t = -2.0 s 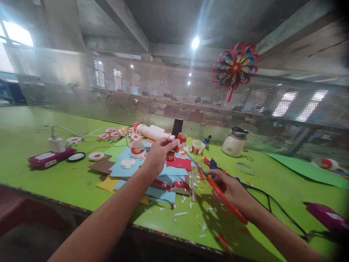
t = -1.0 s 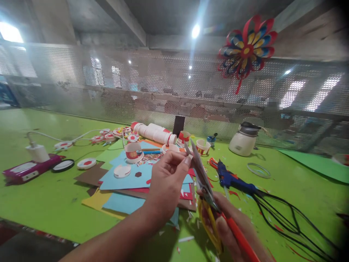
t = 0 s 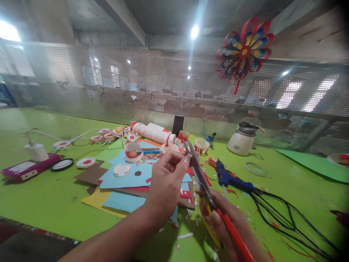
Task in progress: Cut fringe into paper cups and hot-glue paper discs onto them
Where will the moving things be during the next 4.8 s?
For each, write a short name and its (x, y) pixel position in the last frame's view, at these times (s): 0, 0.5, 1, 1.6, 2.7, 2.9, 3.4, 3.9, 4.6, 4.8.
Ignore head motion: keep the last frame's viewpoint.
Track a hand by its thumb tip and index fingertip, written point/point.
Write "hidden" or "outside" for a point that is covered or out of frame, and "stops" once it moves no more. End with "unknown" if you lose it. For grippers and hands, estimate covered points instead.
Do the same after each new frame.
large scissors with red and yellow handles: (209, 198) (209, 198) (210, 194) (233, 186) (233, 180) (219, 190) (215, 197) stops
small red and white paper piece: (189, 155) (189, 155) (190, 155) (217, 203) (206, 173) (187, 152) stops
left hand: (190, 157)/(189, 164) (190, 158)/(190, 164) (193, 157)/(191, 162) (225, 206)/(227, 215) (207, 171)/(206, 177) (187, 152)/(187, 156) (187, 154)/(188, 158) stops
right hand: (208, 211)/(196, 195) (208, 210)/(195, 196) (211, 203)/(199, 195) (215, 198)/(218, 183) (218, 187)/(218, 178) (212, 197)/(206, 187) (213, 208)/(201, 191) (214, 207)/(200, 195) stops

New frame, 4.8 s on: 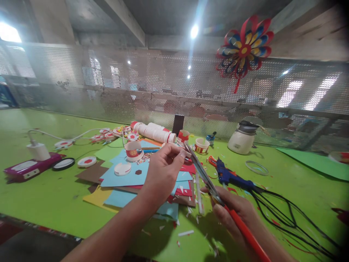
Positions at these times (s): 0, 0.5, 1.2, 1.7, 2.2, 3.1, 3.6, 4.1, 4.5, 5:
large scissors with red and yellow handles: (215, 195) (215, 195) (220, 185) (238, 180) (243, 180) (234, 174) (212, 189) (217, 193) stops
small red and white paper piece: (185, 151) (185, 152) (194, 157) (230, 200) (227, 204) (205, 173) (173, 142) (176, 146) stops
left hand: (188, 153)/(188, 156) (188, 154)/(187, 158) (195, 156)/(196, 160) (223, 202)/(235, 204) (224, 203)/(237, 203) (207, 171)/(205, 174) (171, 140)/(173, 143) (176, 145)/(178, 147) (176, 144)/(178, 146) (177, 145)/(177, 149)
right hand: (211, 204)/(199, 193) (211, 204)/(199, 194) (214, 191)/(207, 188) (231, 200)/(224, 192) (234, 208)/(226, 184) (221, 184)/(217, 170) (209, 200)/(202, 192) (213, 205)/(206, 194) stops

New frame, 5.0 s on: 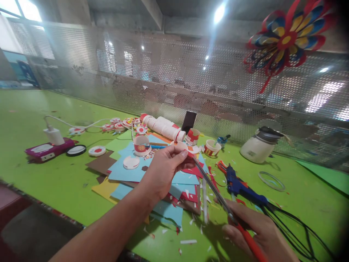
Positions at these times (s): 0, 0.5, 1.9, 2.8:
left hand: (191, 151)/(190, 155) (190, 152)/(189, 155) (189, 149)/(183, 159) (191, 151)/(191, 149)
right hand: (223, 224)/(215, 210) (222, 225)/(214, 210) (216, 225)/(218, 197) (224, 223)/(214, 202)

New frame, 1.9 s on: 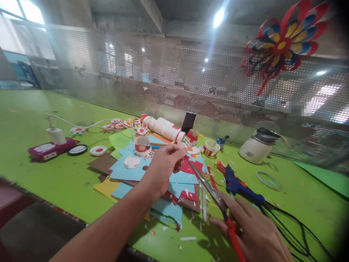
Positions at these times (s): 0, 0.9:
left hand: (189, 148)/(183, 158) (191, 150)/(191, 148)
right hand: (214, 221)/(217, 196) (223, 219)/(213, 200)

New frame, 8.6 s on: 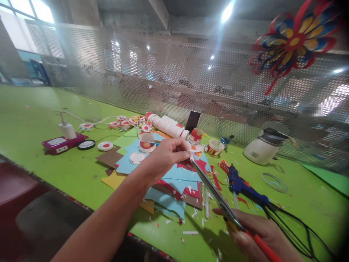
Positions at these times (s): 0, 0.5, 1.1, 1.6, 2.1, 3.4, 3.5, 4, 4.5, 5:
small red and white paper piece: (192, 156) (192, 155) (191, 151) (196, 148) stops
left hand: (194, 154)/(190, 154) (195, 153)/(191, 154) (192, 148)/(188, 150) (197, 147)/(194, 150) stops
right hand: (232, 233)/(212, 212) (228, 230)/(213, 209) (225, 231)/(214, 209) (227, 224)/(213, 204) (228, 223)/(214, 204) (228, 222)/(212, 203) (228, 222)/(212, 203) (227, 223)/(213, 204) (224, 222)/(215, 207) (230, 223)/(213, 207)

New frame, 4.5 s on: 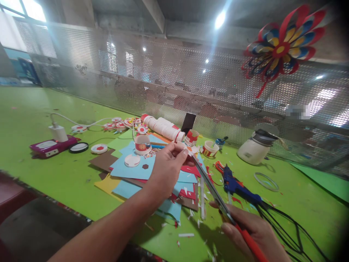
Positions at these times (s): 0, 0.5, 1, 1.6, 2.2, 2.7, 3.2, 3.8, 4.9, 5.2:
small red and white paper piece: (190, 152) (189, 152) (189, 156) (188, 157) (188, 158) (188, 159) (188, 158) (186, 152) (190, 152) (190, 153)
right hand: (219, 223)/(210, 208) (224, 223)/(208, 208) (227, 228)/(211, 217) (230, 230)/(209, 215) (230, 230)/(211, 218) unknown

